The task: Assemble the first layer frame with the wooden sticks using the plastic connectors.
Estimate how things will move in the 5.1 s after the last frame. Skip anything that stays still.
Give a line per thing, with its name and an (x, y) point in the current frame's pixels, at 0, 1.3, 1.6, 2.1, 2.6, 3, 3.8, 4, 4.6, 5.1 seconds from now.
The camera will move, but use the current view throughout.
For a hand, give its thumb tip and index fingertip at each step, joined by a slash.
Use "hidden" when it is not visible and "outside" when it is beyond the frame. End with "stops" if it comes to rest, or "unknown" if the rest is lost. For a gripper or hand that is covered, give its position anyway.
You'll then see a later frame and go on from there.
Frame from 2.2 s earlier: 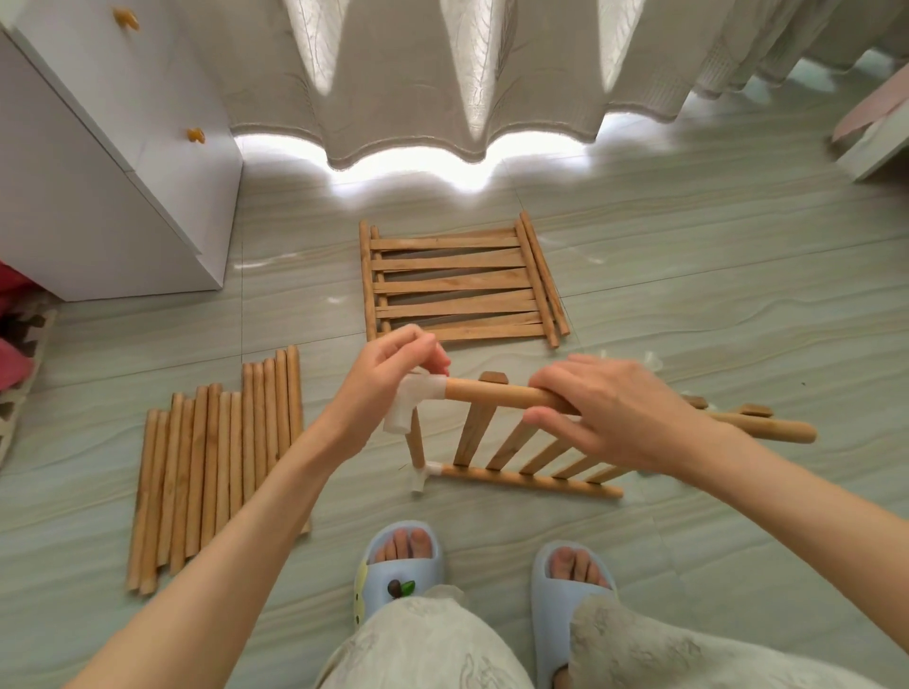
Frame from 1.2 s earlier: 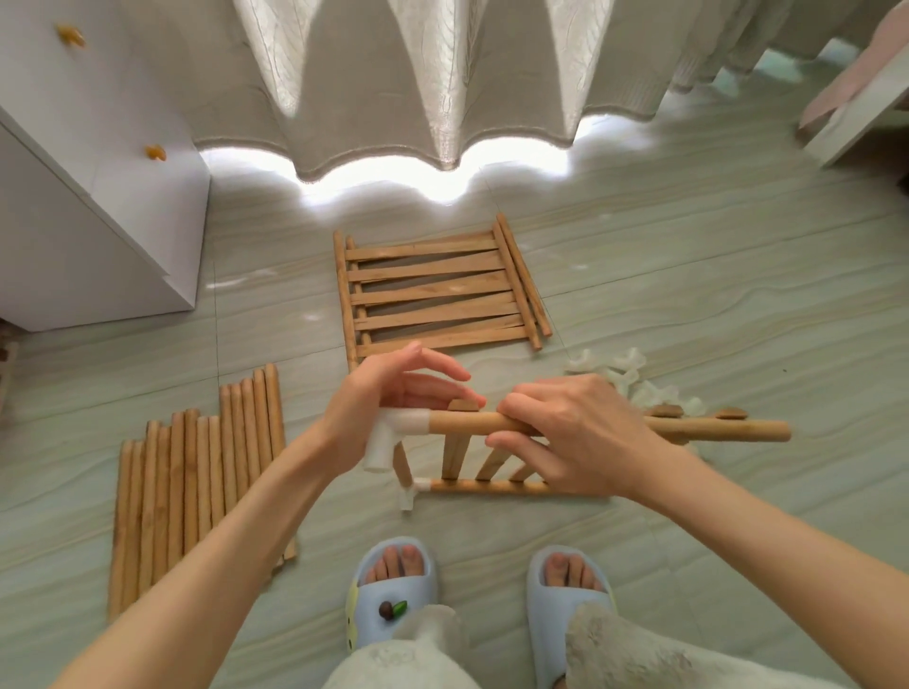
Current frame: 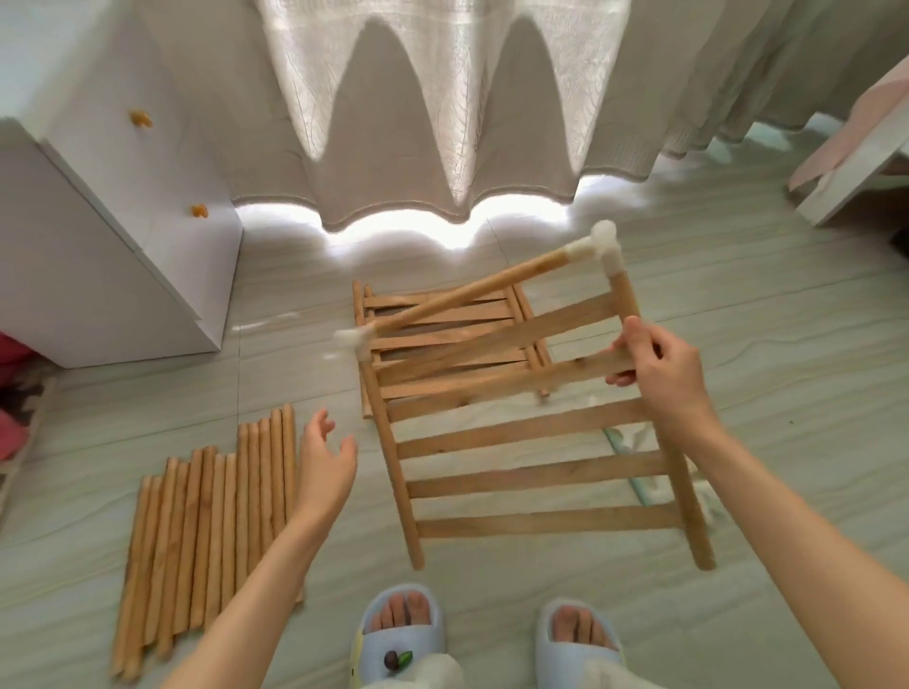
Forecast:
slatted wooden shelf panel: (525, 419) (479, 504) (445, 445) (476, 421) (484, 424) (509, 430) (529, 442) (542, 446) (537, 446) (505, 474)
white plastic corner connector: hidden hidden hidden hidden hidden hidden hidden hidden (690, 493) (709, 514)
left hand: (350, 430)/(325, 404) (379, 546)/(370, 529) (382, 436)/(382, 407) (465, 413)/(455, 356) (437, 436)/(432, 394) (432, 381)/(448, 328) (546, 393)/(551, 364) (565, 393)/(551, 378) (563, 399)/(558, 376) (509, 425)/(540, 406)
right hand: (628, 318)/(611, 347) (568, 472)/(573, 465) (544, 456)/(550, 455) (473, 330)/(469, 348) (515, 346)/(508, 348) (494, 379)/(470, 365) (690, 424)/(675, 429) (695, 494)/(689, 486) (684, 488)/(691, 496) (718, 482)/(731, 517)

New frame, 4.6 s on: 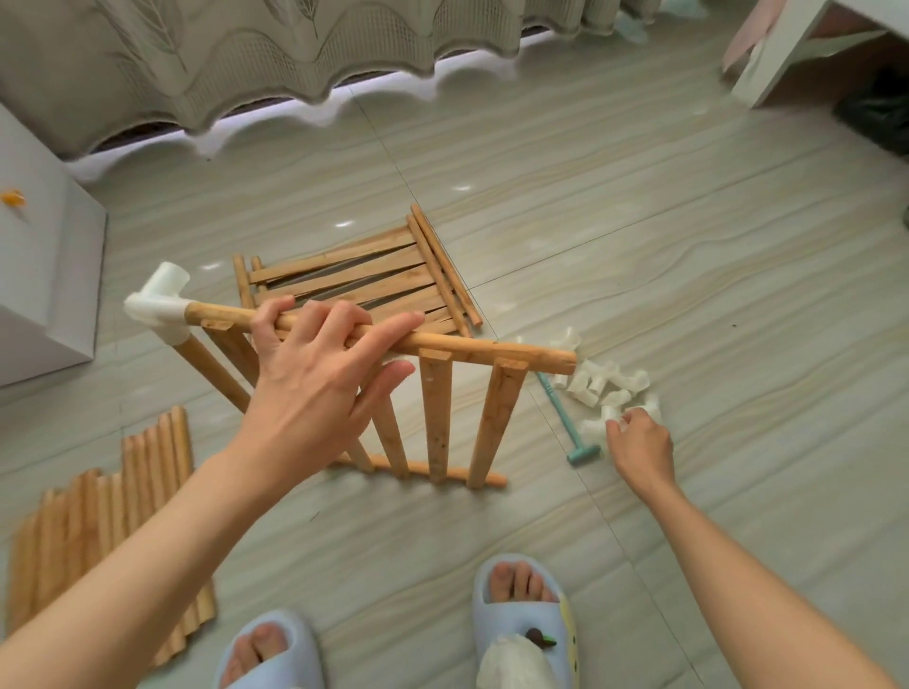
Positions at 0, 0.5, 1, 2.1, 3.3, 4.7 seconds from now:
slatted wooden shelf panel: (384, 409) (345, 451) (341, 464) (333, 481) (326, 500) (297, 456)
white plastic corner connector: (625, 422) (599, 455) (610, 463) (550, 452) (529, 483) (301, 211)
left hand: (401, 345)/(409, 317) (338, 390)/(379, 359) (330, 400)/(392, 373) (337, 416)/(397, 388) (380, 474)/(393, 420) (300, 457)/(283, 388)
right hand: (617, 418)/(628, 424) (607, 415)/(622, 455) (637, 398)/(593, 424) (540, 460)/(557, 381) (509, 519)/(529, 440) (291, 334)/(297, 340)

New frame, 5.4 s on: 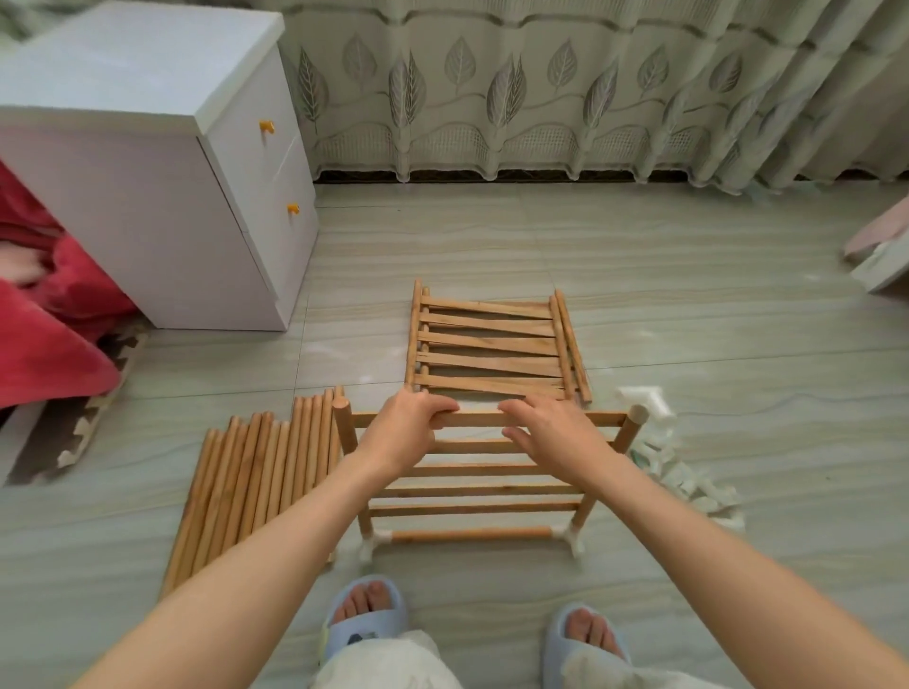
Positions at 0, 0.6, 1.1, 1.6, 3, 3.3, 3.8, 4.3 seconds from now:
slatted wooden shelf panel: (480, 466) (484, 415) (479, 407) (477, 406) (514, 403) (514, 409) (512, 410) (520, 410)
white plastic corner connector: (646, 402) (663, 401) (645, 378) (635, 387) (662, 387) (639, 376) (643, 362) (642, 376)
round wooden stick: (337, 462) (337, 462) (337, 462) (341, 457) (504, 344) (504, 360) (473, 363) (484, 369)
left hand: (433, 416)/(460, 394) (343, 504)/(353, 476) (330, 524)/(321, 515) (334, 499)/(334, 508) (479, 357)/(493, 336) (472, 373)/(492, 350) (447, 375)/(467, 354) (485, 374)/(485, 358)
right hand: (502, 418)/(496, 398) (524, 385)/(518, 378) (521, 370)/(522, 365) (517, 378)/(520, 373) (592, 370)/(583, 350) (659, 363)/(638, 355) (660, 351)/(644, 348) (661, 369)/(642, 363)

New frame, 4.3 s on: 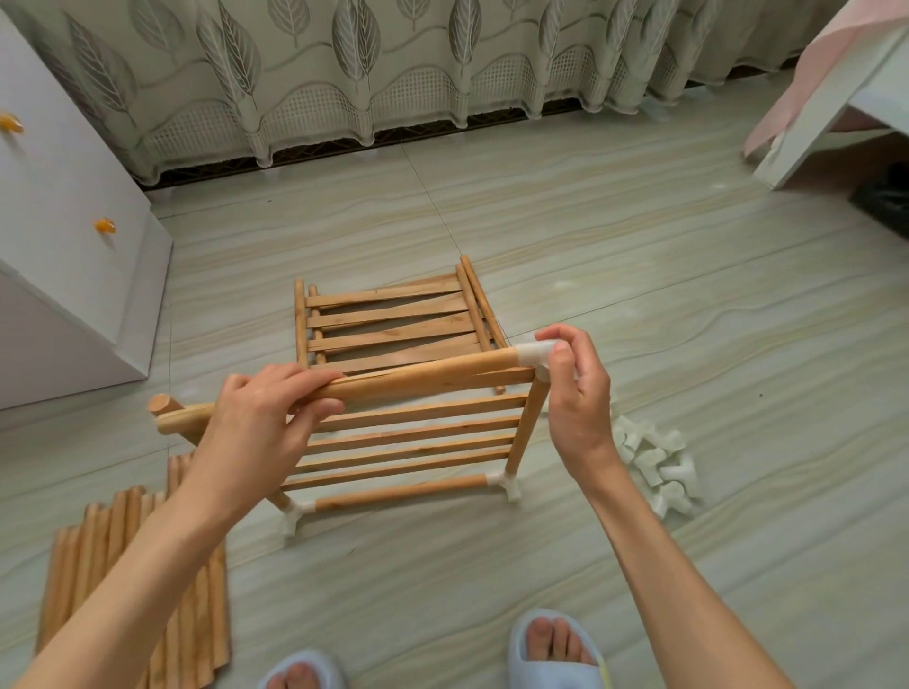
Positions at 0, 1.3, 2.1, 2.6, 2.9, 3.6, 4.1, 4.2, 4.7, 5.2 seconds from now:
slatted wooden shelf panel: (398, 433) (403, 419) (424, 425) (416, 460) (397, 496) (340, 489) (343, 498) (344, 493) (347, 490) (350, 489)
white plastic corner connector: (537, 355) (553, 337) (556, 331) (578, 374) (594, 404) (553, 402) (551, 401) (552, 398) stops
round wooden stick: (348, 388) (372, 354) (391, 356) (386, 413) (359, 451) (322, 441) (299, 453) (299, 451) (303, 446) (308, 446)
white plastic corner connector: (670, 500) (670, 500) (660, 510) (643, 517) (348, 509) (86, 475) outside outside outside (45, 450)
left hand: (336, 402)/(342, 375) (358, 361)/(376, 336) (372, 359)/(376, 344) (345, 412)/(364, 380) (276, 434)/(282, 413) (163, 460)/(204, 406) (93, 440)/(95, 414) (97, 449)/(86, 419) (150, 428)/(128, 397) (156, 433)/(158, 399)
right hand: (556, 341)/(533, 338) (576, 352)/(553, 322) (663, 505)/(676, 503) (632, 490)/(628, 474) (391, 400)/(401, 400) (233, 389)/(260, 392) (216, 431)/(245, 432) (215, 447)/(243, 433) (220, 453)/(250, 433) (222, 453)/(253, 434)

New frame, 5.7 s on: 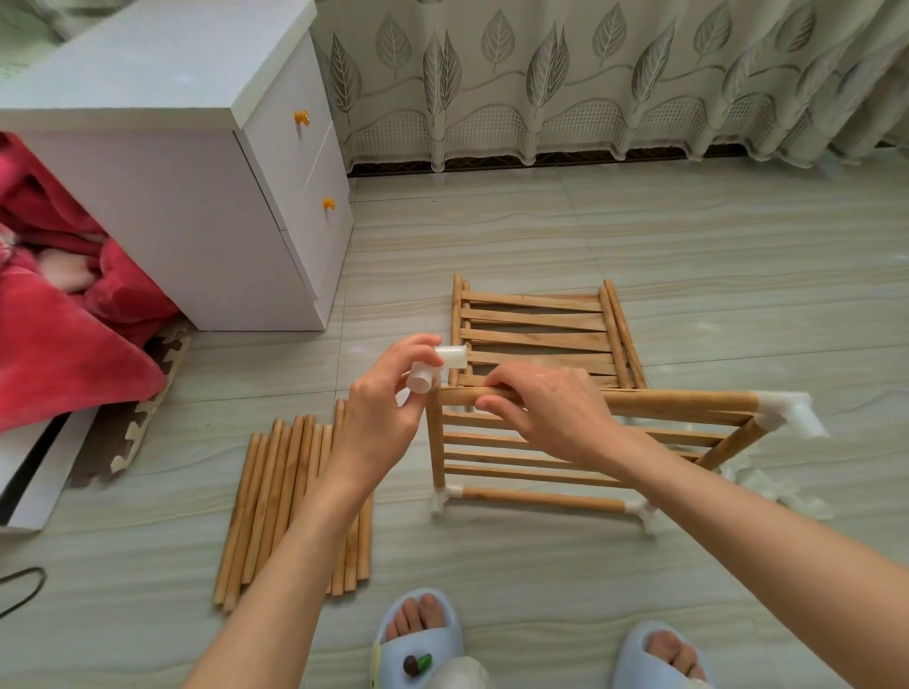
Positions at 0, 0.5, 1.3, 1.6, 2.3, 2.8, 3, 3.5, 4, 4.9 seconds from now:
slatted wooden shelf panel: (561, 452) (557, 447) (564, 451) (567, 448) (560, 474) (691, 566) (707, 571) (689, 499) (662, 491) (644, 490)
white plastic corner connector: (790, 412) (788, 408) (800, 416) (802, 419) (836, 579) outside outside (849, 609) (808, 606) (789, 603)
round wooden stick: (599, 399) (597, 392) (618, 394) (627, 393) (747, 449) outside outside (878, 550) (839, 551) (822, 555)
white plastic corner connector: (436, 367) (442, 371) (446, 386) (446, 383) (632, 308) outside outside outside (883, 491) (834, 484)
left hand: (431, 381)/(444, 356) (433, 385)/(446, 346) (428, 403)/(441, 356) (439, 394)/(435, 346) (610, 317)/(611, 281) (885, 455)/(838, 446) outside/(872, 467) (900, 482)/(843, 424) (868, 493)/(826, 454) (827, 484)/(798, 455)
right hand: (469, 395)/(480, 385) (472, 385)/(483, 377) (486, 382)/(495, 383) (487, 381)/(495, 379) (676, 335)/(649, 364) (886, 423)/(858, 442) outside outside/(899, 459) (878, 465)/(862, 467) (852, 462)/(838, 485)

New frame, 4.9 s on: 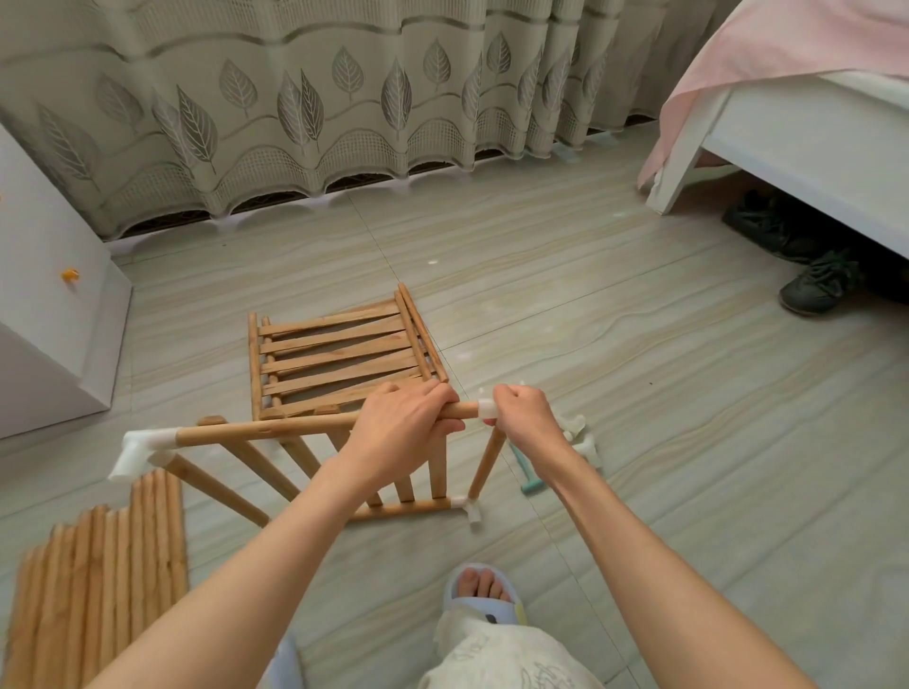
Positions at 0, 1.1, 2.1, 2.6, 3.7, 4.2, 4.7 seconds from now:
slatted wooden shelf panel: (348, 462) (449, 390) (319, 434) (325, 438) (279, 453) (190, 445) (290, 435)
white plastic corner connector: (469, 507) (622, 305) (480, 366) (473, 376) (340, 352) (375, 412) (409, 470)
round wooden stick: (486, 462) (510, 296) (355, 369) (357, 385) (299, 362) (360, 395) (424, 430)
white plastic corner connector: (489, 406) (364, 301) (197, 389) (204, 412) (241, 397) (213, 354) (420, 368)
left hand: (470, 408)/(460, 393) (363, 341)/(373, 328) (175, 347)/(210, 359) (185, 375)/(232, 406) (232, 408)/(266, 413) (227, 360)/(242, 350) (400, 351)/(404, 351)
right hand: (498, 385)/(488, 406) (410, 297)/(398, 284) (217, 390)/(230, 385) (218, 411)/(240, 409) (212, 377)/(241, 392) (185, 332)/(221, 358) (413, 330)/(392, 372)

